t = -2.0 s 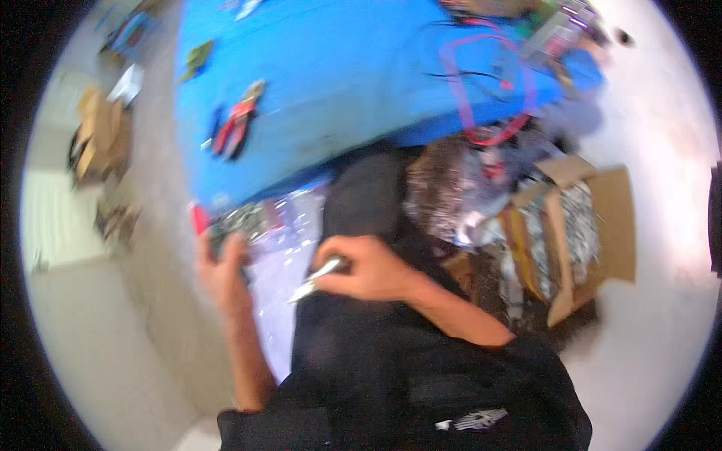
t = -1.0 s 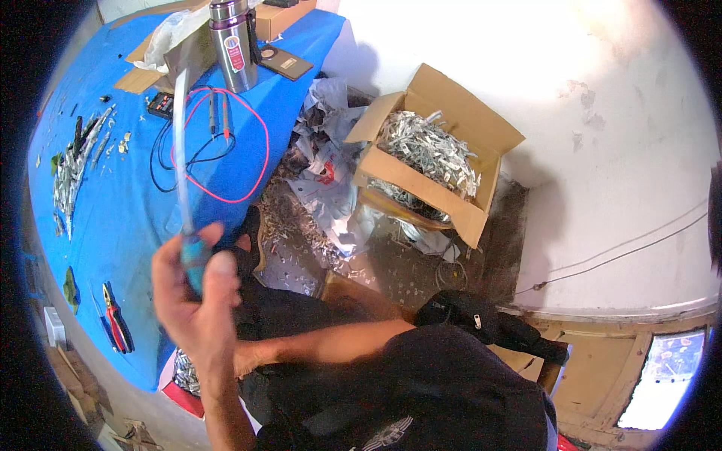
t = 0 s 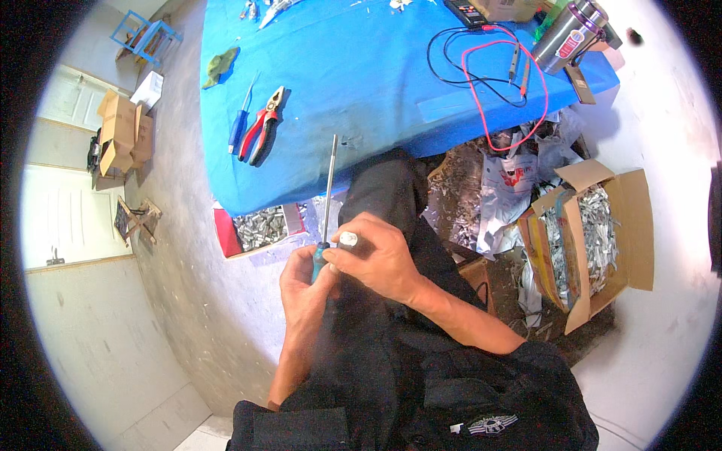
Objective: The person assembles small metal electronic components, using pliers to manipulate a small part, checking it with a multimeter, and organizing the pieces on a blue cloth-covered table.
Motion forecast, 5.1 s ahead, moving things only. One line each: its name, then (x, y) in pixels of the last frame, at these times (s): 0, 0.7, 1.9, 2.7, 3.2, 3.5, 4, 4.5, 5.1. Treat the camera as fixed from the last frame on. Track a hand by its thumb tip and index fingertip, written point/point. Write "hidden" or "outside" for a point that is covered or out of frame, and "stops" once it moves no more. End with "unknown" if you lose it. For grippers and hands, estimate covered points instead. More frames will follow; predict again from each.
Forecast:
teal-handled screwdriver: (323, 244) (230, 197) (231, 171) stops
small gray metal component: (347, 239) (360, 230) (349, 243) (346, 256) (343, 255) (341, 254) (343, 256) (337, 255) (335, 261)
white plastic housing piece: (337, 257) (360, 268) hidden hidden hidden hidden hidden hidden hidden
left hand: (335, 261)/(325, 250) (240, 214)/(231, 206) (336, 256)/(332, 236) (334, 253)/(335, 247) (331, 247)/(333, 249) (339, 261)/(334, 248) (333, 258)/(332, 252) (328, 264)/(328, 254) (313, 259)/(313, 255)
right hand: (331, 254)/(341, 240) (345, 240)/(339, 228) (357, 245)/(335, 248) (349, 256)/(344, 269) (349, 256)/(345, 272) (349, 256)/(340, 265) (346, 262)/(349, 267) (342, 265)/(335, 257) (339, 272)/(333, 256)

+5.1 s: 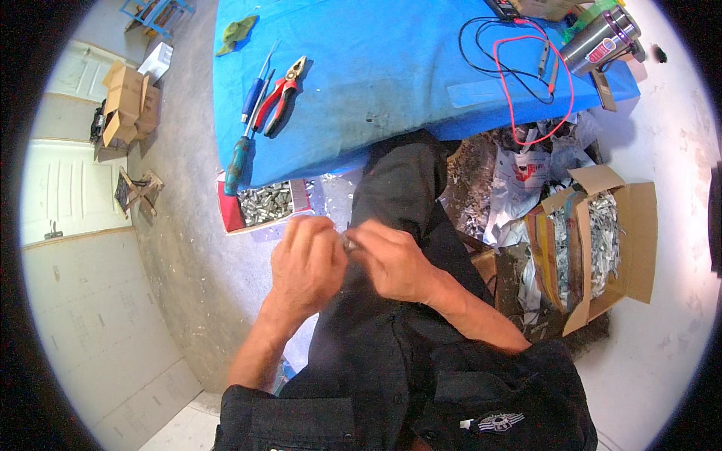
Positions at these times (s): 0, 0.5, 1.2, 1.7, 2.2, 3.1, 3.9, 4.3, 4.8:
small gray metal component: (350, 242) (363, 232) (362, 234) (360, 235) (360, 239) (392, 207) (349, 229) (345, 224) (346, 219)
white plastic housing piece: hidden hidden (387, 246) (384, 247) (379, 244) (371, 238) (336, 233) (333, 229) (334, 224)
left hand: (326, 239)/(328, 234) (294, 236)/(291, 232) (341, 250)/(334, 238) (351, 244)/(347, 229) (355, 257)/(350, 239) (377, 263)/(361, 233) (333, 245)/(327, 232) (333, 238)/(319, 240) (336, 231)/(324, 240)
right hand: (353, 254)/(347, 237) (360, 246)/(352, 220) (359, 245)/(360, 221) (361, 247)/(359, 223) (358, 256)/(355, 232) (388, 211)/(391, 197) (351, 241)/(351, 220) (345, 236)/(349, 220) (346, 229)/(352, 212)

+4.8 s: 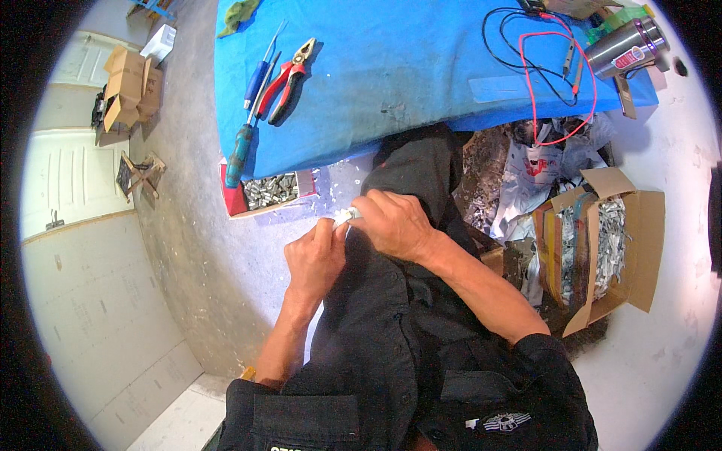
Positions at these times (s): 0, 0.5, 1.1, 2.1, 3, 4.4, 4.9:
white plastic housing piece: (341, 218) (342, 215) (343, 209) (343, 211) (331, 226) (322, 214) (321, 212)
left hand: (342, 225)/(330, 234) (344, 222)/(340, 229) (351, 218)/(354, 221) (353, 220)/(355, 226) (337, 230)/(336, 228) (333, 221)/(337, 221) (335, 218)/(336, 218)

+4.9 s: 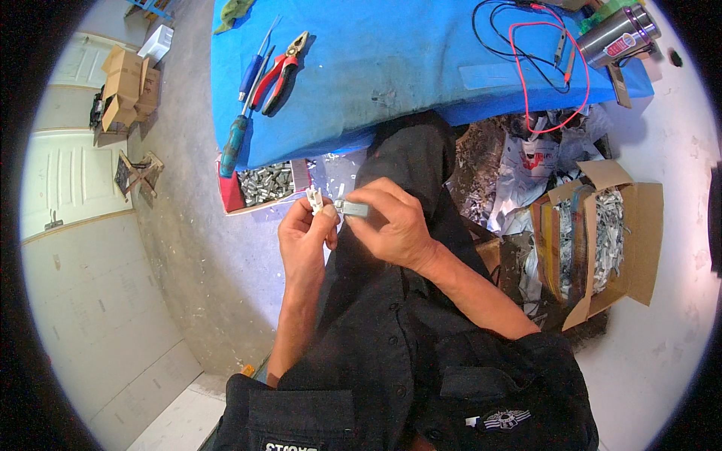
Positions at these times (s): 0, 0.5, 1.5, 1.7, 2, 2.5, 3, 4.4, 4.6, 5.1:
red and black pliers: (282, 70) (282, 70) (282, 70) (282, 70) (282, 70) (282, 70) (282, 70) (282, 70) (282, 70) (307, 68)
small gray metal component: (354, 209) (358, 209) (362, 202) (365, 200) (371, 188) (347, 166) hidden (400, 178) (396, 173) (411, 170)
white plastic housing piece: (315, 201) (318, 202) (310, 213) (304, 207) (295, 194) (253, 171) (482, 141) hidden hidden hidden
left hand: (328, 206)/(329, 207) (332, 208)/(332, 206) (327, 218)/(325, 212) (319, 213)/(319, 205) (306, 203)/(310, 198) (263, 179)/(267, 171) (450, 171)/(449, 118) (256, 109)/(240, 100) (298, 95)/(278, 80) (311, 90)/(291, 77)
right hand: (353, 216)/(353, 196) (354, 219)/(354, 200) (355, 216)/(354, 195) (357, 212)/(356, 190) (366, 202)/(358, 181) (357, 170)/(341, 172) (344, 163)/(336, 171) (402, 183)/(389, 171) (399, 182)/(382, 170) (418, 172)/(395, 161)

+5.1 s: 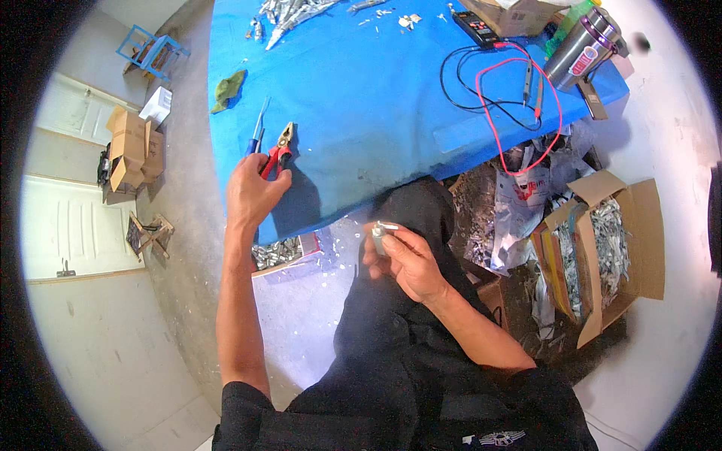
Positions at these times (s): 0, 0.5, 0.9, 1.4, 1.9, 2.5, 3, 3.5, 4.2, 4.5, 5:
red and black pliers: (279, 156) (349, 274) (368, 284) (341, 290) (337, 286) (339, 285) (343, 291) (324, 288) (328, 289) (335, 299) (324, 296)
small gray metal component: (380, 237) (377, 242) (389, 243) (375, 254) (368, 257) (369, 260) (366, 259) (365, 265) (361, 272) stops
left hand: (285, 175)/(267, 163) (338, 300)/(346, 275) (369, 309)/(377, 289) (353, 307)/(345, 294) (345, 302)/(329, 274) (336, 303)/(327, 282) (343, 305)/(336, 293) (331, 306)/(317, 280) (321, 307)/(314, 285) (332, 312)/(329, 299) (320, 313)/(314, 288)
right hand: (386, 238)/(366, 230) (380, 246)/(365, 234) (375, 253)/(367, 239) (366, 263)/(359, 244) (364, 264)/(357, 244) (365, 268)/(355, 244) (370, 262)/(353, 247) (357, 275)/(357, 253) (354, 284)/(353, 258) stops

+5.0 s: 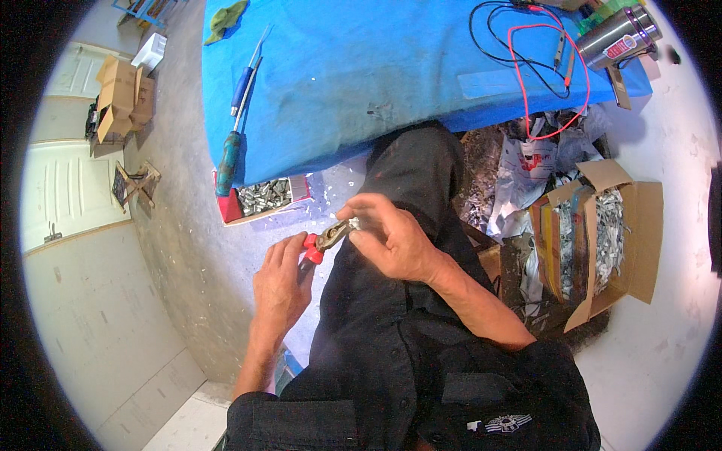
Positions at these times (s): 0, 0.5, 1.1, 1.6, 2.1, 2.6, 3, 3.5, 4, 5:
red and black pliers: (316, 247) (311, 247) (326, 266) (305, 252) (319, 257) (321, 259) (325, 263) (326, 263) (331, 269) (330, 262)
left hand: (309, 265)/(304, 236) (300, 263)/(295, 241) (328, 282)/(326, 276) (310, 268)/(308, 253) (318, 276)/(318, 255) (320, 281)/(314, 267) (326, 286)/(319, 267) (328, 286)/(322, 268) (333, 287)/(329, 275) (338, 283)/(333, 270)
right hand: (357, 235)/(349, 205) (355, 239)/(348, 211) (361, 245)/(344, 222) (357, 222)/(358, 214) (352, 213)/(357, 214) (343, 225)/(354, 220) (342, 225)/(352, 220) (343, 224)/(354, 220) (343, 232)/(357, 226) (351, 218)/(359, 220)

